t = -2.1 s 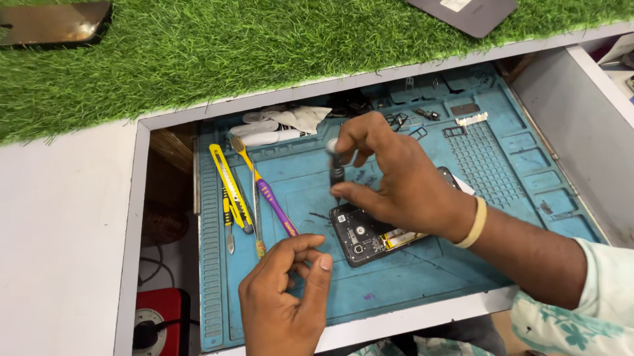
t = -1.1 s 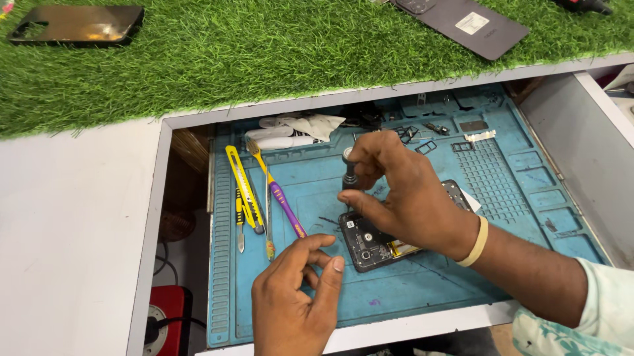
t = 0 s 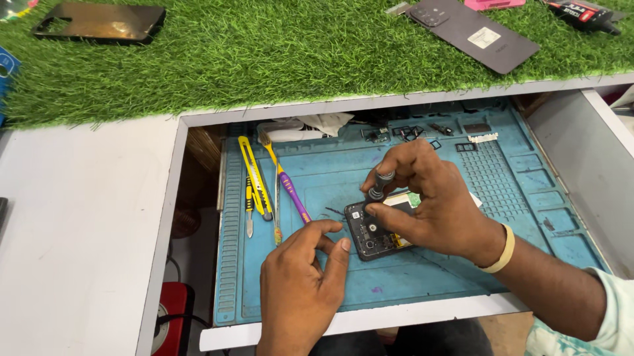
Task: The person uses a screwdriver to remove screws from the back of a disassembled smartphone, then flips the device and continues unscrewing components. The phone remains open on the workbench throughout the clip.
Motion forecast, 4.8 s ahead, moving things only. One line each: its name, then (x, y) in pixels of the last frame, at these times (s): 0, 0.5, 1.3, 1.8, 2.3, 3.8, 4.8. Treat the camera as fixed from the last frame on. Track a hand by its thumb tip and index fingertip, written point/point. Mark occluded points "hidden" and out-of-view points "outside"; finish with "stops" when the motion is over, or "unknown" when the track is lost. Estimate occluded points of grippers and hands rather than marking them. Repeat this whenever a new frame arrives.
black precision screwdriver with silver cap: (377, 190) (372, 185) (371, 191) (366, 181) (374, 181) (405, 192) (390, 188)
right hand: (373, 210)/(389, 171) (376, 210)/(382, 174) (363, 208)/(366, 172) (366, 206)/(372, 168) (374, 206)/(385, 169) (396, 203)/(426, 167) (387, 205)/(406, 168)

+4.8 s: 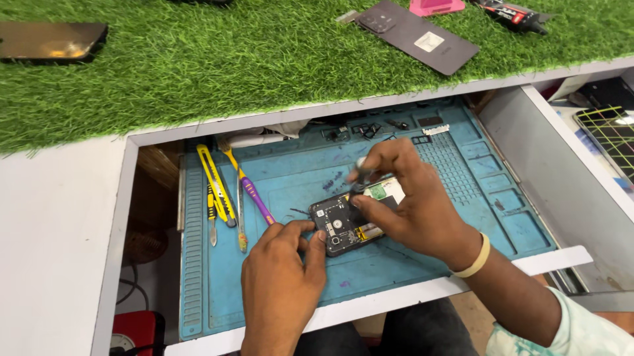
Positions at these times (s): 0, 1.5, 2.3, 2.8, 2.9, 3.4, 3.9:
black precision screwdriver with silver cap: (358, 185) (355, 181) (361, 185) (335, 200) (338, 200) (325, 195) (331, 201)
opened smartphone with exposed internals: (369, 213) (360, 221) (363, 222) (368, 217) (369, 217) (376, 212) (376, 215)
left hand: (321, 236)/(311, 225) (309, 236)/(303, 228) (310, 235)/(304, 230) (301, 229)/(304, 222) (304, 229)/(306, 222) (307, 227)/(311, 220) (308, 225)/(312, 218)
right hand: (357, 202)/(371, 165) (348, 192)/(370, 153) (352, 193)/(376, 159) (328, 216)/(346, 181) (324, 216)/(346, 182) (324, 223)/(329, 177) (340, 201)/(335, 173)

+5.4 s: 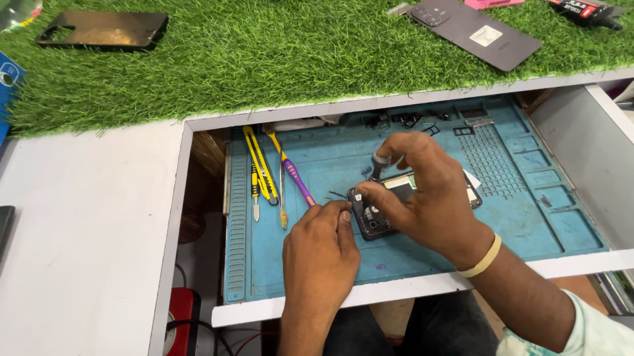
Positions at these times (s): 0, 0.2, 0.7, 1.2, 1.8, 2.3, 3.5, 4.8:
black precision screwdriver with silver cap: (376, 175) (378, 180) (379, 172) (409, 183) (404, 190) (406, 187) (404, 181) (413, 188)
left hand: (345, 212)/(347, 206) (345, 212)/(348, 209) (348, 211)/(349, 206) (349, 211)/(351, 207) (350, 210)/(351, 206) (351, 210)/(352, 205) (356, 209)/(356, 202) (359, 210)/(359, 201)
right hand: (367, 190)/(387, 154) (386, 185)/(391, 156) (373, 196)/(388, 149) (397, 205)/(427, 160) (392, 214)/(426, 175) (402, 200)/(423, 164) (399, 200)/(421, 158) (397, 215)/(435, 172)

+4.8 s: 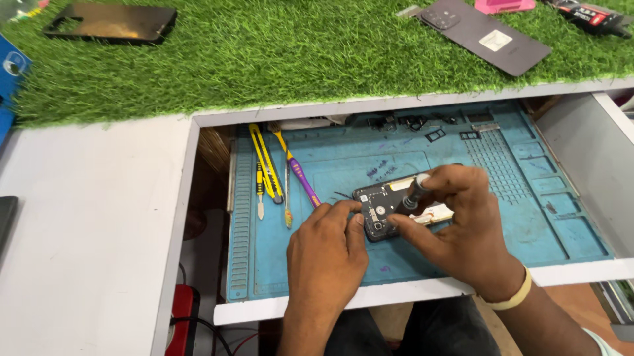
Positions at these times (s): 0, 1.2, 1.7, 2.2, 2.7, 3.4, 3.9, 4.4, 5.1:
black precision screwdriver with silver cap: (412, 196) (421, 195) (412, 206) (408, 197) (414, 207) (415, 205) (418, 196) (415, 207) (423, 206)
right hand: (395, 223)/(435, 181) (406, 212)/(441, 171) (409, 228)/(430, 196) (397, 219)/(427, 185) (407, 231)/(429, 197) (411, 227)/(433, 197) (403, 213)/(437, 174) (403, 233)/(428, 197) (413, 227)/(442, 193)

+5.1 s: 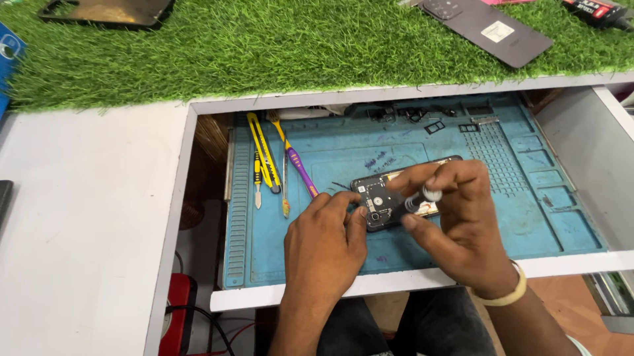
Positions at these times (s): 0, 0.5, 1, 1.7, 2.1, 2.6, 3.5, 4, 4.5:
black precision screwdriver with silver cap: (417, 201) (413, 186) (416, 195) (399, 194) (390, 198) (395, 189) (390, 184) (378, 187) (383, 191)
left hand: (361, 210)/(355, 201) (359, 211)/(355, 201) (355, 207)/(354, 200) (359, 208)/(356, 199) (361, 206)/(358, 184) (362, 203)/(359, 160) (371, 234)/(354, 171) (353, 236)/(338, 155) (353, 211)/(338, 161)
right hand: (407, 221)/(437, 187) (396, 210)/(436, 171) (409, 213)/(439, 174) (382, 215)/(421, 178) (393, 216)/(409, 186) (400, 177)/(419, 170) (375, 203)/(411, 164) (381, 203)/(397, 177) (384, 182)/(405, 171)

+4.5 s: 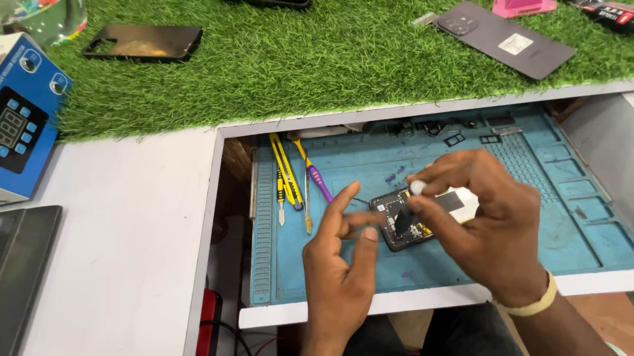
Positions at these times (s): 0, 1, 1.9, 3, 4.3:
black precision screwdriver with silver cap: (408, 209) (414, 202) (479, 180) (442, 214) (421, 183)
opened smartphone with exposed internals: (435, 214) (442, 208) (426, 212) (427, 211) (423, 206)
left hand: (379, 229)/(362, 180) (396, 253)/(383, 188) (386, 251)/(381, 178) (395, 252)/(391, 183) (399, 242)/(389, 186)
right hand: (409, 200)/(430, 189) (396, 222)/(426, 182) (469, 189)/(515, 150) (424, 227)/(458, 195) (411, 202)/(437, 162)

